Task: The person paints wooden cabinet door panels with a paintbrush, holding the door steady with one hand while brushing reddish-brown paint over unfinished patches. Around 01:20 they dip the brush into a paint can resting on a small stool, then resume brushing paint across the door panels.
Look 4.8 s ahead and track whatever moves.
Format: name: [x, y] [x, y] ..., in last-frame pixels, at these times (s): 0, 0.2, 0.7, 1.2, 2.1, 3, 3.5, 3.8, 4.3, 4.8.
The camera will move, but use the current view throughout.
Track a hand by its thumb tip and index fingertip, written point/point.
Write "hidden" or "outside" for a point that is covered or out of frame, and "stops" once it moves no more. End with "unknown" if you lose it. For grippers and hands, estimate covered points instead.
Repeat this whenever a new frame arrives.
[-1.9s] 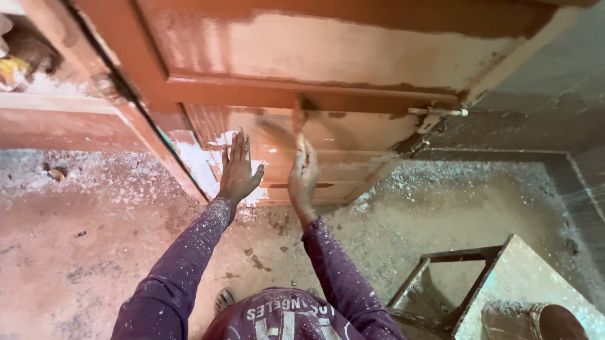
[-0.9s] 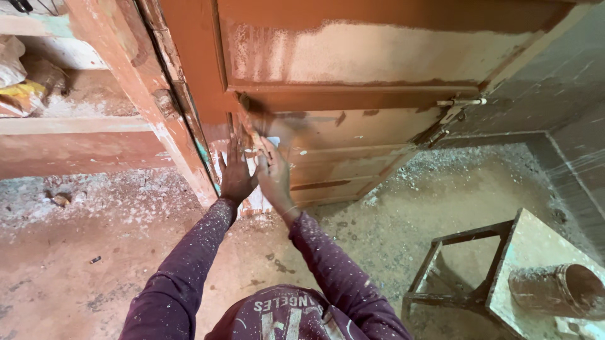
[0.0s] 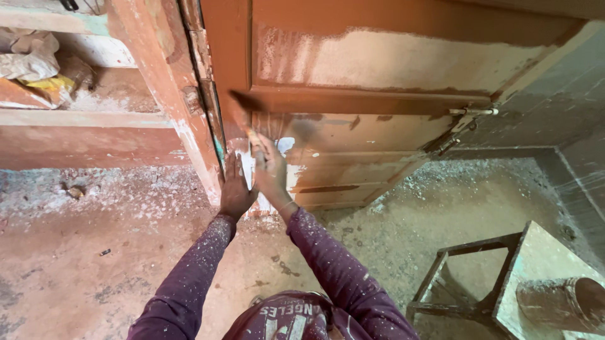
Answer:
paint-covered wooden-handled paintbrush: [248, 125] [314, 129] [401, 161] [485, 221] [580, 326] [549, 331] [554, 323] [564, 317] [547, 322] outside
left hand: [260, 182]/[238, 149] [274, 180]/[252, 153] [334, 197]/[324, 163] [414, 238]/[416, 203] [517, 304]/[533, 275] [529, 328]/[552, 312] [503, 320]/[535, 309] stops
right hand: [260, 147]/[260, 135] [314, 144]/[313, 140] [403, 183]/[400, 175] [485, 245]/[479, 237] [564, 338]/[579, 336] [562, 329]/[561, 330] [567, 326]/[566, 321] [575, 327]/[576, 321] [549, 321]/[561, 320] outside

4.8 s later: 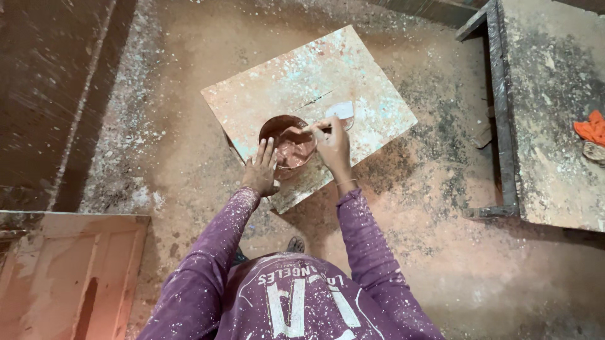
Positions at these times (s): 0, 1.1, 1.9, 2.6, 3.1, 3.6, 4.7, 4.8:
paint-covered wooden-handled paintbrush: [307, 130] [316, 152] [331, 148] [313, 161] [313, 161] [318, 155] [101, 162] [73, 194]
left hand: [279, 186]/[275, 149] [278, 188]/[274, 152] [278, 189]/[275, 150] [273, 186]/[267, 147] [272, 183]/[259, 142] [280, 193]/[270, 152] [161, 221]/[127, 215] [151, 240]/[114, 238]
right hand: [313, 128]/[319, 128] [328, 150]/[326, 149] [339, 144]/[341, 141] [319, 174]/[309, 168] [318, 173]/[309, 169] [332, 147]/[330, 148] [143, 156]/[129, 155] [119, 180]/[106, 183]

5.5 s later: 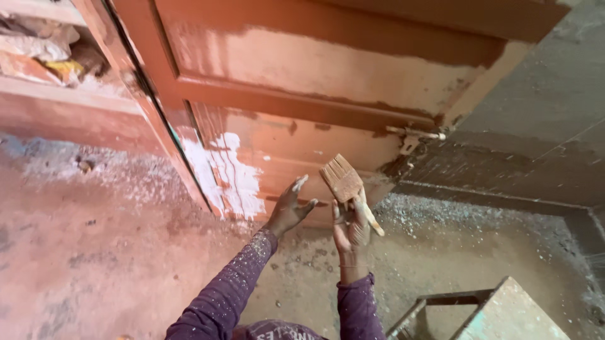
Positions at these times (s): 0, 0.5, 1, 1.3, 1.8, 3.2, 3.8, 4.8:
paint-covered wooden-handled paintbrush: [352, 192] [299, 162] [279, 150] [271, 138] [280, 129] [277, 48] [291, 60] [244, 50]
left hand: [317, 200]/[305, 174] [249, 100]/[243, 52] [224, 31]/outside [215, 27]/outside [224, 11]/outside [235, 46]/outside [241, 51]/outside [238, 56]/outside
right hand: [358, 199]/[359, 182] [298, 169]/[311, 153] [276, 155]/[288, 138] [269, 143]/[279, 128] [278, 132]/[289, 119] [269, 48]/[282, 36] [280, 59]/[294, 50] [243, 50]/[249, 28]

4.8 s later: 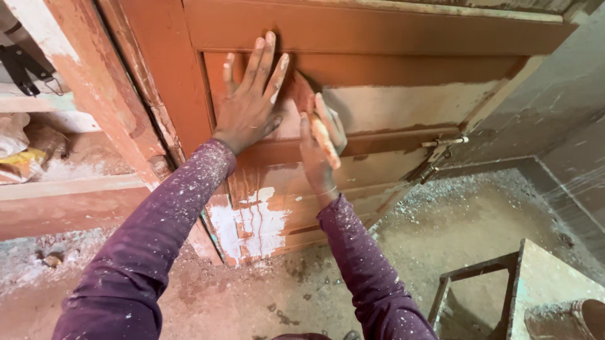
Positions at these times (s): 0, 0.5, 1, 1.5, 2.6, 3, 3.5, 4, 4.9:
paint-covered wooden-handled paintbrush: [313, 115] [304, 111] [302, 70] [334, 111] [302, 117] [326, 114] [234, 114] [341, 111] [310, 109]
left hand: [282, 116]/[283, 54] [248, 127]/[252, 77] [249, 146]/[251, 97] [250, 152]/[250, 104] [269, 180]/[263, 135] [263, 183]/[254, 140] [256, 175]/[250, 142] [258, 160]/[250, 123] [280, 170]/[274, 129]
right hand: [308, 115]/[319, 95] [296, 107]/[308, 85] [294, 69]/[310, 45] [328, 108]/[341, 91] [296, 115]/[306, 96] [318, 110]/[330, 93] [229, 115]/[237, 92] [326, 110]/[333, 102] [303, 109]/[312, 93]

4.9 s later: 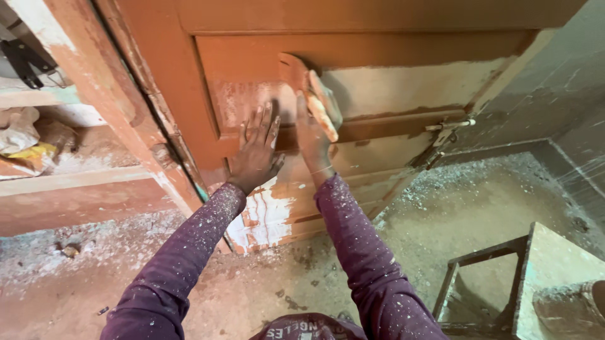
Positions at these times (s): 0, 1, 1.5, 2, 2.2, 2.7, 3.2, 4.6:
paint-covered wooden-handled paintbrush: [308, 93] [344, 91] [299, 97] [342, 94] [334, 97] [269, 95] [218, 92] [231, 102]
left hand: [282, 157]/[275, 116] [308, 159]/[301, 120] [305, 166]/[301, 138] [311, 160]/[302, 124] [305, 167]/[294, 131] [272, 172]/[256, 140] [252, 179]/[238, 147] [279, 177]/[275, 156]
right hand: [302, 93]/[311, 76] [335, 92]/[349, 71] [294, 98]/[303, 70] [335, 95]/[347, 69] [324, 96]/[338, 70] [260, 93]/[271, 63] [210, 91]/[213, 57] [223, 98]/[225, 69]

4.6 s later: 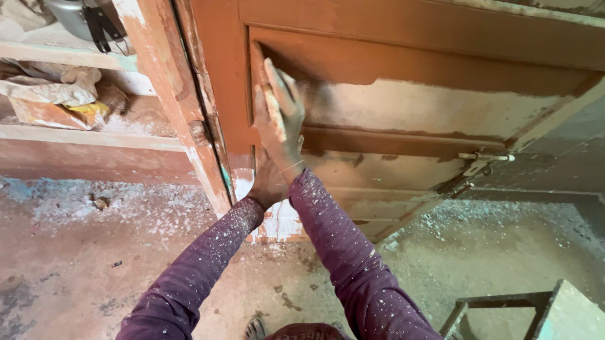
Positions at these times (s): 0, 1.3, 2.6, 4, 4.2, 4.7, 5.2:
paint-covered wooden-handled paintbrush: [269, 93] [433, 94] [511, 101] [332, 93] [384, 95] [307, 86] [323, 86]
left hand: [300, 174]/[301, 153] [351, 172]/[354, 132] [402, 173]/[412, 133] [324, 156]/[320, 134] [325, 152]/[320, 113] [311, 152]/[307, 121] [307, 147]/[302, 108]
right hand: [263, 88]/[271, 60] [425, 91]/[443, 76] [506, 98]/[530, 82] [331, 97]/[340, 71] [380, 99]/[391, 76] [297, 82]/[311, 55] [317, 86]/[328, 62]

